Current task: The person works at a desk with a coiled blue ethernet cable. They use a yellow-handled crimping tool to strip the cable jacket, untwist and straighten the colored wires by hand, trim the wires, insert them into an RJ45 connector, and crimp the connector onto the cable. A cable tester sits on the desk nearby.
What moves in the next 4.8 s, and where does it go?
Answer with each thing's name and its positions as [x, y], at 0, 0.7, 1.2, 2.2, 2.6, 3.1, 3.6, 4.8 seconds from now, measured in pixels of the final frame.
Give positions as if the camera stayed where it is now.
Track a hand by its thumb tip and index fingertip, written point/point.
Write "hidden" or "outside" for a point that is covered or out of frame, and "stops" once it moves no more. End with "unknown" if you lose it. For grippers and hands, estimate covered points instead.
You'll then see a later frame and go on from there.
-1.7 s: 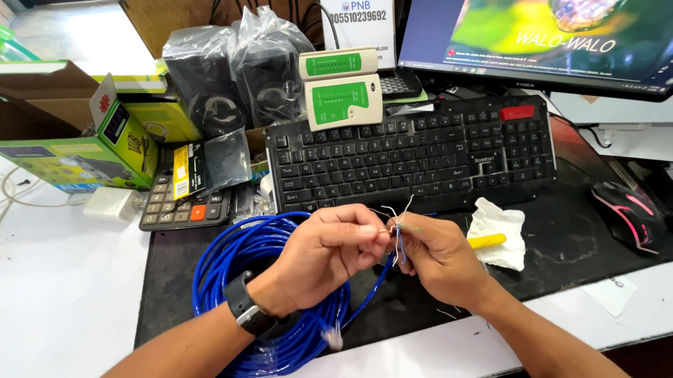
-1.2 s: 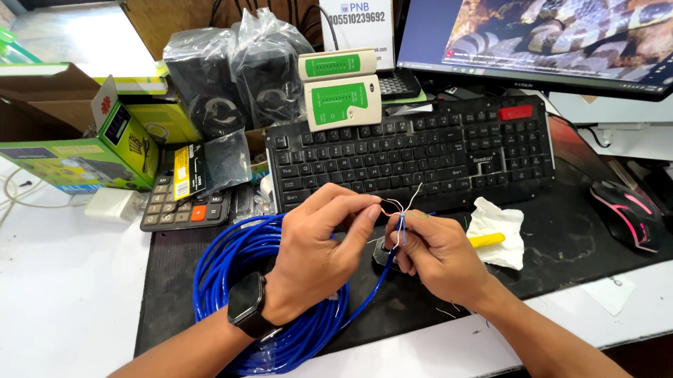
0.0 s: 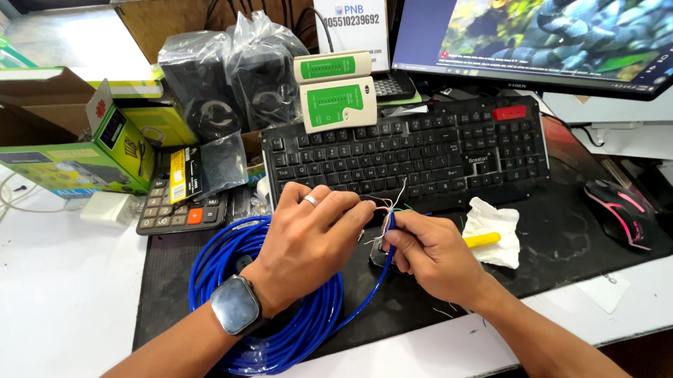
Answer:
coiled blue ethernet cable: [265, 297] [266, 297] [236, 307] [241, 299] [242, 300] [238, 296] [234, 298] [222, 286]
left hand: [358, 222]/[369, 204] [372, 249]/[373, 251] [301, 286]/[290, 283] [387, 251]/[383, 255] [388, 243]/[390, 239] [403, 273]/[398, 249] [383, 302]/[370, 268] [398, 227]/[403, 215]
right hand: [392, 232]/[386, 239] [391, 251]/[387, 248] [392, 259]/[384, 255] [390, 246]/[387, 240] [424, 224]/[409, 203] [411, 226]/[413, 218] [423, 221]/[416, 221] [416, 198]/[427, 188]

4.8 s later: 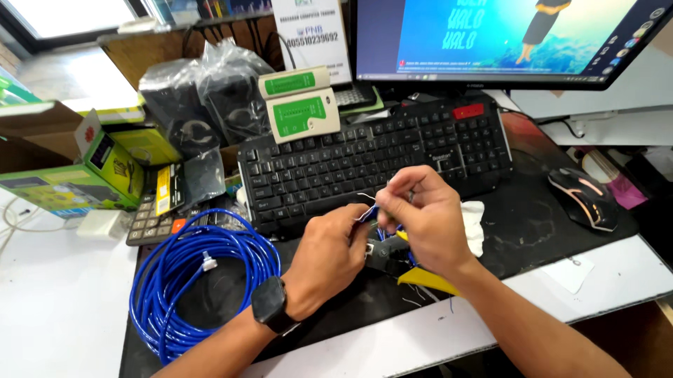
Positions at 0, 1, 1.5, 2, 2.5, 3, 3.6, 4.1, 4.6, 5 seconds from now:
left hand: [367, 225]/[371, 214] [372, 234]/[375, 229] [367, 237]/[368, 244] [362, 220]/[370, 232] [362, 221]/[369, 221] [363, 226]/[377, 225] [356, 222]/[362, 234] [370, 233]/[379, 229] [366, 227]/[372, 227] [375, 234]/[376, 224]
right hand: [383, 197]/[393, 187] [392, 215]/[386, 203] [394, 217]/[396, 216] [396, 221]/[396, 221] [397, 227]/[390, 228] [388, 222]/[386, 218] [386, 239]/[380, 240] [388, 221]/[387, 221] [389, 220]/[382, 218] [389, 216]/[384, 213]

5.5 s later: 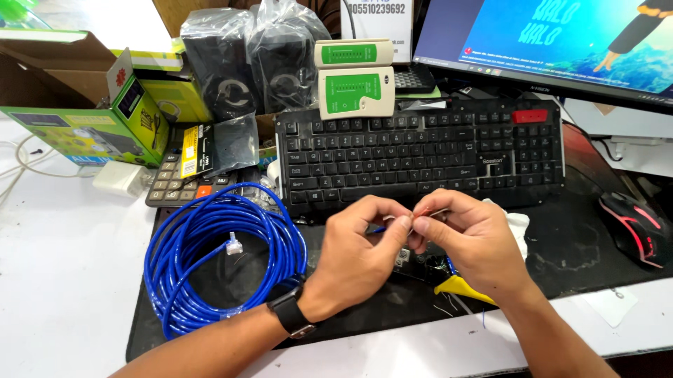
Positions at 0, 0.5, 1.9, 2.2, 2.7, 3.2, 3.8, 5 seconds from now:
left hand: [408, 220]/[408, 216] [409, 218]/[406, 217] [400, 216]/[402, 215] [396, 212]/[404, 217] [409, 226]/[410, 227] [415, 241]/[413, 239] [410, 221]/[412, 227] [411, 218]/[416, 219]
right hand: [420, 223]/[416, 218] [414, 226]/[407, 225] [425, 217]/[416, 202] [435, 212]/[420, 204] [417, 236]/[414, 230] [422, 221]/[423, 225] [422, 222]/[422, 211] [426, 220]/[428, 216]

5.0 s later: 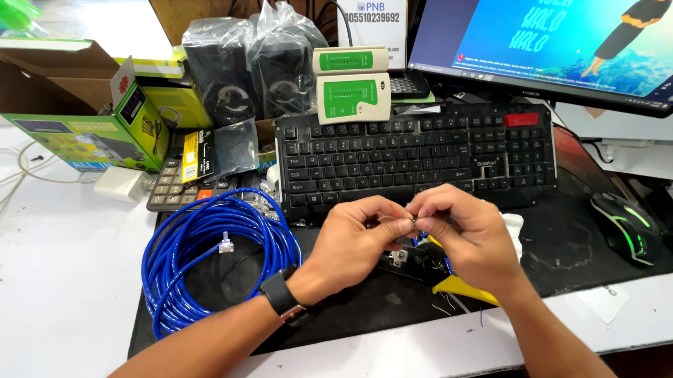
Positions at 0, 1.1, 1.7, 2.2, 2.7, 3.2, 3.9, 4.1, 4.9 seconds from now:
left hand: [407, 220]/[412, 221] [402, 220]/[406, 228] [415, 236]/[418, 233] [409, 226]/[411, 227] [397, 213]/[403, 217] [392, 211]/[401, 211] [398, 218]/[408, 216] [406, 228]/[411, 223] [406, 230]/[404, 232]
right hand: [421, 221]/[424, 218] [394, 248]/[390, 241] [423, 213]/[418, 220] [426, 216]/[423, 212] [417, 223]/[414, 219] [409, 225]/[414, 217] [421, 218]/[420, 214] [421, 220]/[421, 219] [426, 218]/[419, 227]

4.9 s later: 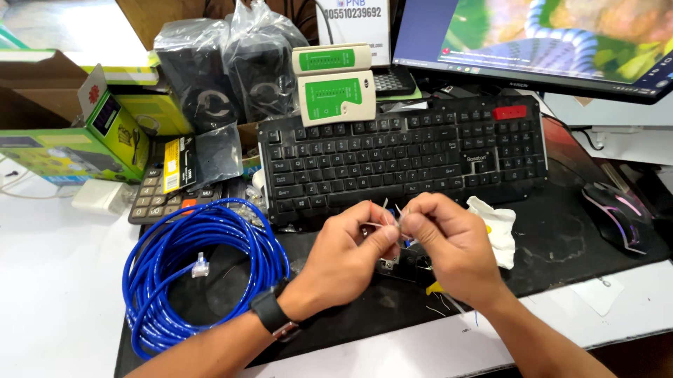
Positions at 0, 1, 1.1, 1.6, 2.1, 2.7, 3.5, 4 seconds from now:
left hand: [395, 230]/[393, 231] [386, 221]/[388, 227] [391, 226]/[393, 234] [381, 217]/[385, 224] [376, 212]/[377, 215] [394, 228]/[384, 235] [396, 227]/[385, 230] [403, 239]/[393, 236]
right hand: [415, 217]/[409, 225] [414, 217]/[416, 219] [416, 220]/[417, 224] [395, 233]/[400, 242] [416, 214]/[395, 206] [398, 225]/[389, 221] [406, 206]/[395, 204] [400, 224]/[404, 230]

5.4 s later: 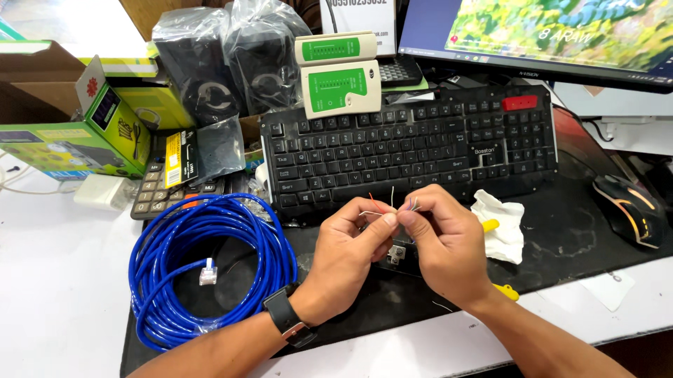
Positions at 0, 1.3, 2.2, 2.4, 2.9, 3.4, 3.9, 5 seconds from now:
left hand: [392, 220]/[394, 217] [406, 226]/[402, 228] [410, 232]/[399, 234] [411, 239]/[407, 232] [393, 219]/[389, 230] [400, 230]/[398, 242] [396, 221]/[391, 223] [385, 218]/[382, 223]
right hand: [405, 213]/[406, 215] [415, 212]/[415, 216] [413, 216]/[412, 205] [406, 226]/[409, 216] [400, 219]/[384, 202] [403, 216]/[412, 217] [401, 201]/[405, 216] [419, 201]/[407, 208]

